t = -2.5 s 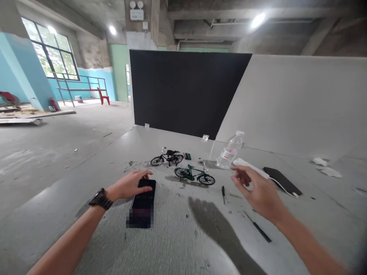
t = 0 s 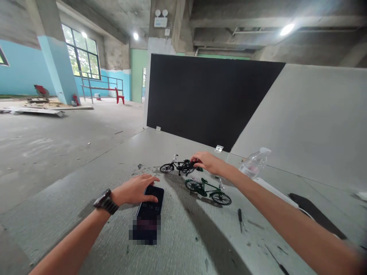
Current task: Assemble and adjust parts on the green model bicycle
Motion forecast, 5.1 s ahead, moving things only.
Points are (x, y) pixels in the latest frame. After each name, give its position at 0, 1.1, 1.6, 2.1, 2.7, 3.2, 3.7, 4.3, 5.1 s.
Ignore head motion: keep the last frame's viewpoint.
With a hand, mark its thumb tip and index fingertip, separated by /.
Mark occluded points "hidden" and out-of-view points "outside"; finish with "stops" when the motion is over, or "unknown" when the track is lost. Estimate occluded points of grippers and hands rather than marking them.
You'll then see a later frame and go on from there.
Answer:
green model bicycle: (208, 191) (208, 191) (208, 191) (208, 191) (196, 188) (195, 188) (195, 187) (208, 191) (208, 191)
small green pannier bag: hidden (188, 159) (195, 155) (223, 181) (197, 185) (196, 186) (195, 186) (198, 188) (198, 188)
left hand: (158, 200)/(160, 181) (164, 190)/(163, 185) (163, 188)/(162, 185) (188, 192)/(188, 175) (191, 187)/(192, 185) unknown
right hand: (193, 165)/(190, 164) (187, 160)/(185, 156) (192, 153)/(190, 154) (221, 183)/(215, 175) (198, 185)/(195, 181) (197, 184)/(196, 182) (200, 187)/(195, 178) (221, 163)/(217, 159) (219, 163)/(212, 164)

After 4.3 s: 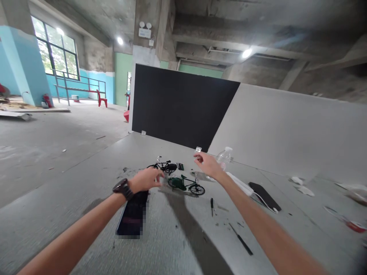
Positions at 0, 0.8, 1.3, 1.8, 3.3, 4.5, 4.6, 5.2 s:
green model bicycle: (186, 186) (186, 186) (188, 186) (181, 203) (181, 205) (193, 211) stops
small green pannier bag: (177, 183) (177, 183) (180, 183) (171, 202) (168, 202) (179, 206) (181, 204) (171, 186)
silver model handlebar: (194, 176) (194, 176) (199, 180) (195, 210) (195, 205) (203, 201) stops
left hand: (161, 184)/(164, 178) (157, 181)/(157, 178) (182, 186)/(182, 180) (168, 206)/(174, 201) (172, 209)/(172, 202) (181, 207)/(182, 199) (181, 207)/(184, 198) (173, 190)/(172, 185)
right hand: (195, 160)/(193, 157) (194, 161)/(189, 162) (199, 188)/(197, 176) (202, 193)/(198, 190) (197, 212)/(192, 205) (206, 221)/(204, 217) (207, 221)/(205, 217) (209, 224)/(207, 221)

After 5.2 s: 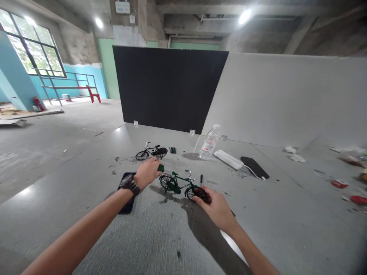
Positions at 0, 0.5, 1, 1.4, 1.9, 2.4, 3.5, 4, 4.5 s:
green model bicycle: (182, 186) (185, 191) (178, 210) (177, 211) (172, 220) (171, 226) (169, 229) (171, 220) (181, 207)
silver model handlebar: (190, 176) (185, 181) (170, 188) (167, 190) (168, 195) (171, 197) (171, 199) (170, 195) (171, 199)
left hand: (162, 171)/(162, 167) (180, 193)/(179, 173) (188, 195)/(189, 199) (183, 194)/(186, 199) (183, 202)/(184, 213) (184, 206)/(185, 219) (183, 211)/(183, 221) (182, 207)/(184, 216) (186, 207)/(187, 208)
right hand: (194, 195)/(194, 194) (194, 200)/(193, 197) (188, 192)/(186, 190) (188, 191)/(188, 179) (189, 205)/(188, 211) (189, 208)/(189, 216) (186, 212)/(185, 219) (185, 213)/(184, 196) (197, 206)/(196, 205)

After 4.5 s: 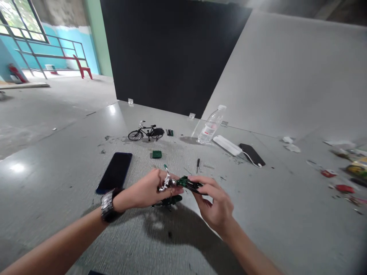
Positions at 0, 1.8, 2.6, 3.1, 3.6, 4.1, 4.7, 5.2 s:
green model bicycle: (177, 190) (169, 173) (170, 171) (168, 171) (170, 170) (172, 169) (176, 163) (176, 162)
silver model handlebar: (167, 181) (168, 150) (170, 150) (168, 153) (168, 148) (170, 150) (160, 139) (155, 150)
left hand: (183, 191)/(184, 191) (159, 143)/(177, 165) (171, 163)/(170, 143) (167, 156)/(167, 156) (175, 155)/(173, 151) (180, 155)/(169, 150) (172, 149)/(160, 143) (165, 144)/(165, 154)
right hand: (195, 190)/(195, 189) (184, 163)/(186, 156) (183, 163)/(190, 157) (181, 163)/(180, 158) (183, 159)/(180, 156) (182, 155)/(180, 151) (187, 154)/(184, 151) (183, 156)/(186, 150)

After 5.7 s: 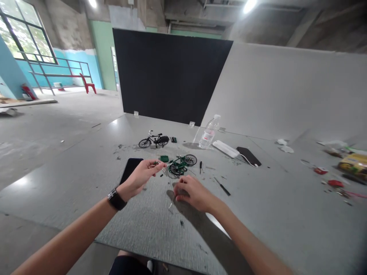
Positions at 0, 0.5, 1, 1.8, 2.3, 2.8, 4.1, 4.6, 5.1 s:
silver model handlebar: (161, 167) (178, 166) (184, 174) (184, 179) (185, 178) (186, 181) (180, 179) (179, 179) (179, 176)
long black screwdriver: (223, 187) (223, 187) (223, 187) (223, 187) (223, 187) (223, 187) (203, 186) (199, 187) (203, 186)
tiny silver bicycle part: (170, 205) (181, 198) (192, 180) (191, 184) (188, 185) (189, 188) hidden hidden hidden
left hand: (165, 163)/(166, 167) (181, 165)/(183, 161) (187, 182)/(189, 172) (189, 189)/(192, 179) (188, 179)/(191, 177) (188, 182)/(189, 183) (184, 176)/(181, 180) (184, 176)/(180, 180) (183, 177)/(183, 175)
right hand: (177, 199)/(176, 196) (183, 195)/(178, 197) (196, 174)/(193, 172) (196, 177)/(192, 176) (194, 178)/(191, 175) (191, 181)/(188, 178) (199, 185)/(191, 183) (198, 186)/(189, 185) (198, 182)/(187, 176)

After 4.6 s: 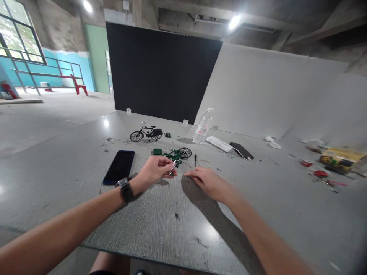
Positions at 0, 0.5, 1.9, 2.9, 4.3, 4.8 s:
long black screwdriver: (194, 176) (199, 172) (188, 170) (187, 171) (184, 173) (185, 168)
left hand: (178, 164)/(174, 168) (178, 163)/(177, 163) (183, 170)/(182, 166) (181, 170)/(181, 166) (179, 172)/(180, 170) (178, 168)/(179, 167)
right hand: (193, 176)/(184, 176) (193, 169)/(181, 164) (190, 171)/(184, 170) (189, 171)/(182, 169) (185, 175)/(182, 179) (189, 175)/(179, 169)

